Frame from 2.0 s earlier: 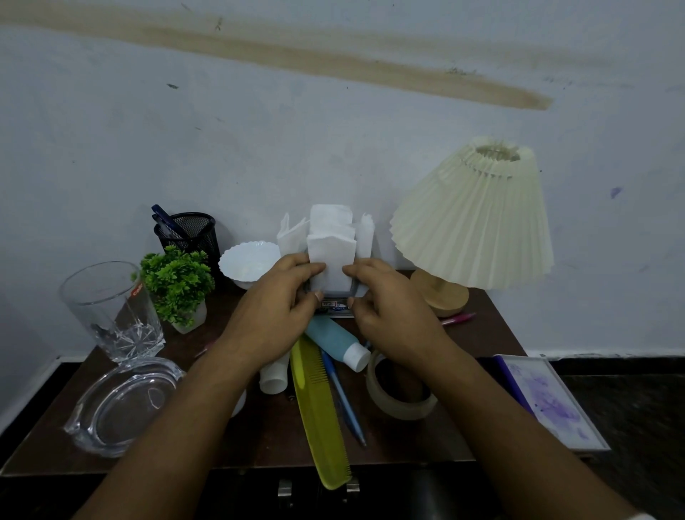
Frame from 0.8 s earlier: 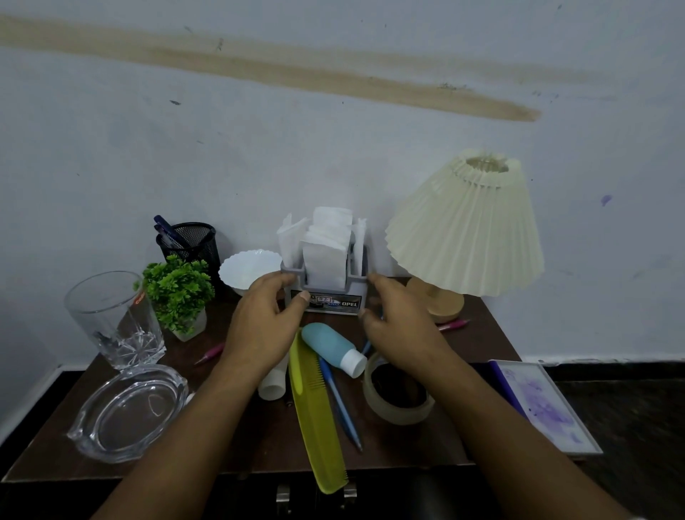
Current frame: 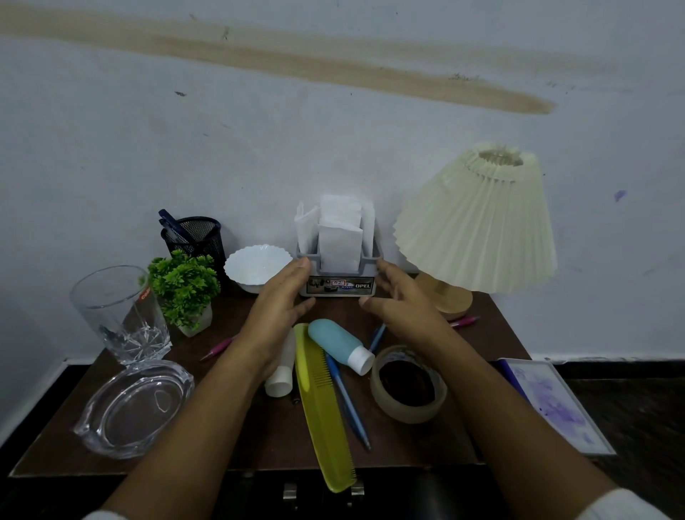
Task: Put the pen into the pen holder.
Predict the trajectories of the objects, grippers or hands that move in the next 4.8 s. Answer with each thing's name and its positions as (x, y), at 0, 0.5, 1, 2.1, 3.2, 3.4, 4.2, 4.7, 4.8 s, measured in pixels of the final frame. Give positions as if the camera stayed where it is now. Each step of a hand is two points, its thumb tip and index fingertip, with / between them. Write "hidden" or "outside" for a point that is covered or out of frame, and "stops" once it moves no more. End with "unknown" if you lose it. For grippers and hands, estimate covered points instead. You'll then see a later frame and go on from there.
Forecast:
beige squeeze bottle: (283, 365) (283, 365) (284, 331) (317, 283) (310, 288) stops
light blue squeeze bottle: (340, 344) (340, 344) (338, 311) (354, 285) (337, 299) stops
blue pen: (348, 401) (348, 401) (348, 401) (348, 401) (348, 401) (348, 401) (313, 328) (297, 297) (277, 304)
left hand: (307, 263)/(305, 255) (304, 297)/(291, 283) (299, 323)/(270, 317) (313, 292)/(309, 273) (218, 359)/(230, 340) (194, 385)/(205, 361) (262, 358)/(266, 341) (234, 327)/(241, 326) (213, 310)/(220, 310)
right hand: (364, 301)/(378, 260) (332, 330)/(342, 303) (336, 323)/(341, 304) (357, 298)/(363, 277) (287, 399)/(291, 364) (325, 375)/(325, 361) (298, 335)/(295, 326) (309, 318)/(320, 303) (293, 340)/(303, 329)

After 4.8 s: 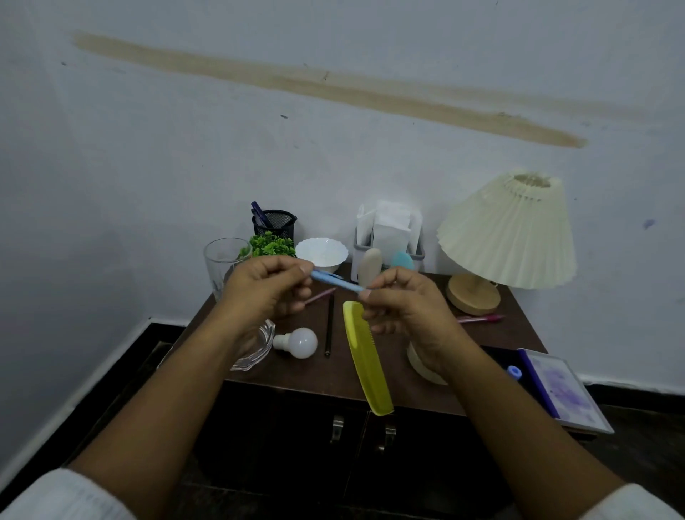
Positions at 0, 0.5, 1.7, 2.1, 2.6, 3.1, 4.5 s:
blue pen: (337, 282) (304, 258) (285, 229) (280, 235) (260, 189) (261, 190) hidden
black pencil: (329, 325) (329, 325) (327, 280) (345, 250) (324, 226) (290, 197) hidden
pink pen: (320, 296) (320, 296) (320, 296) (320, 296) (320, 296) (320, 296) (296, 303)
left hand: (308, 269)/(311, 270) (300, 255)/(302, 257) (297, 238)/(300, 245) (293, 240)/(301, 252) (257, 170)/(271, 169) (259, 181)/(255, 175) (269, 204)/(270, 204)
right hand: (361, 296)/(369, 290) (344, 290)/(344, 290) (340, 284)/(338, 277) (387, 248)/(377, 244) (360, 205)/(353, 200) (304, 174)/(304, 171) (311, 295)/(308, 294)

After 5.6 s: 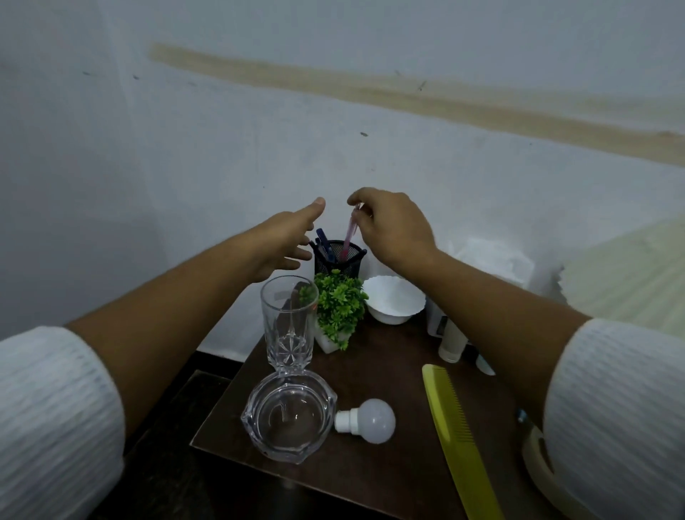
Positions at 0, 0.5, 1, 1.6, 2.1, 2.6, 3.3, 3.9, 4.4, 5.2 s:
blue pen: (522, 415) (522, 415) (522, 415) (522, 415) (542, 387) (538, 385) (378, 246) (336, 219) (336, 249) (333, 253)
pink pen: (656, 432) (656, 432) (656, 432) (656, 432) (606, 422) (612, 426) (466, 257) (369, 213) (355, 251) (357, 254)
left hand: (324, 200)/(315, 229) (324, 199)/(310, 223) (472, 279)/(476, 283) (536, 400)/(537, 396) (535, 403)/(514, 387) (519, 387)/(512, 385) (382, 202)/(374, 210) (336, 185)/(337, 190) (340, 230)/(337, 228) (326, 206)/(316, 237)
right hand: (360, 206)/(350, 198) (371, 235)/(357, 222) (515, 339)/(484, 331) (680, 417)/(643, 406) (597, 424)/(587, 411) (594, 418)/(588, 406) (477, 224)/(476, 184) (382, 191)/(380, 184) (364, 235)/(357, 240) (355, 330)/(367, 306)

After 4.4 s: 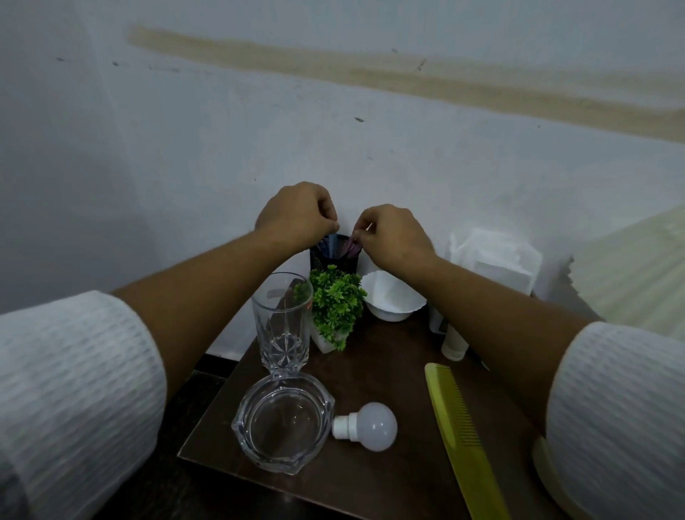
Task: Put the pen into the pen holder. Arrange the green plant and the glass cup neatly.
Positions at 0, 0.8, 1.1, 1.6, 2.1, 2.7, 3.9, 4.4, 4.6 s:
small green potted plant: (334, 307) (334, 307) (334, 308) (347, 291) (413, 241) (394, 276) stops
clear drinking glass: (284, 323) (284, 323) (284, 323) (284, 323) (284, 323) (284, 323) (284, 323) (274, 325) (273, 340)
left hand: (335, 224)/(332, 221) (318, 197)/(309, 231) (342, 223)/(317, 256) (374, 211)/(341, 257) (393, 189)/(383, 235) (388, 222)/(380, 251) (224, 277)/(252, 296) (212, 266)/(266, 292) (180, 265)/(257, 299)
right hand: (361, 229)/(354, 233) (352, 329)/(365, 303) (325, 341)/(339, 308) (336, 326)/(347, 283) (399, 278)/(410, 257) (401, 303)/(395, 287) (306, 340)/(336, 292) (261, 343)/(289, 297) (260, 365)/(293, 304)

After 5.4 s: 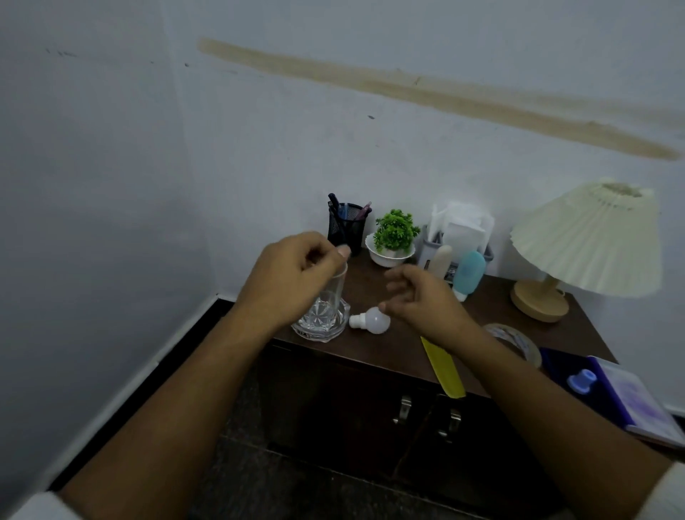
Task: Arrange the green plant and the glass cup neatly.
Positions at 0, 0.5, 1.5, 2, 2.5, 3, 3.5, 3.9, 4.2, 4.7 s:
clear drinking glass: (324, 296) (322, 289) (334, 256) stops
clear glass ashtray: (320, 319) (318, 318) (332, 281) stops
white light bulb: (372, 321) (372, 321) (372, 321) (384, 311) (380, 306) stops
yellow comb: (442, 363) (442, 363) (442, 363) (442, 363) (454, 342) (415, 324) stops
roll of tape: (512, 346) (512, 346) (512, 346) (512, 346) (512, 346) (512, 346) (503, 346) (465, 332) (456, 326) (452, 324)
purple ink pad with lid: (608, 393) (608, 393) (608, 393) (608, 393) (608, 393) (608, 393) (608, 393) (608, 393) (608, 393) (589, 390)
left hand: (346, 244)/(342, 265) (300, 314)/(295, 319) (328, 295)/(327, 286) (373, 314)/(375, 300) (390, 311)/(382, 284) (386, 315)/(383, 287) (455, 325)/(453, 303) (456, 326)/(454, 310) (450, 312)/(450, 299) (577, 369)/(570, 344)
right hand: (380, 307)/(386, 277) (339, 343)/(332, 324) (365, 295)/(360, 272) (381, 315)/(395, 304) (427, 331)/(425, 322) (416, 362)/(410, 347) (498, 373)/(494, 345) (478, 352)/(459, 334) (487, 341)/(468, 317) (653, 383)/(651, 372)

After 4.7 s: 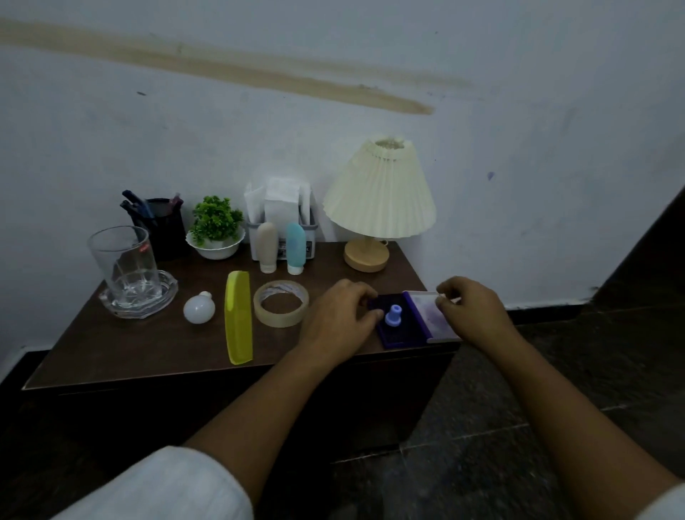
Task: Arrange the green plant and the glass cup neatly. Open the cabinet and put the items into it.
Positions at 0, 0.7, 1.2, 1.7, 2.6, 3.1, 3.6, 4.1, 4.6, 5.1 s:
small blue stamp: (394, 315) (382, 294) (350, 308) (370, 310) stops
purple ink pad with lid: (417, 318) (420, 313) (393, 317) (409, 309) (417, 311) (417, 311) (417, 311) (417, 311) (417, 311) hidden
dark wooden cabinet door: (144, 423) (144, 423) (144, 423) (144, 423) (144, 423) (170, 435) (168, 470) outside outside outside
left hand: (382, 310)/(377, 289) (393, 295)/(387, 286) (359, 310)/(356, 299) (378, 313)/(376, 300) (265, 371)/(254, 373) (253, 409)/(255, 399) (237, 456)/(241, 445) outside outside outside
right hand: (439, 301)/(440, 292) (462, 291)/(462, 295) (388, 319)/(397, 307) (397, 324)/(417, 302) (289, 375)/(289, 387) (266, 429)/(255, 396) (281, 413)/(270, 417) (256, 483)/(238, 492) outside outside

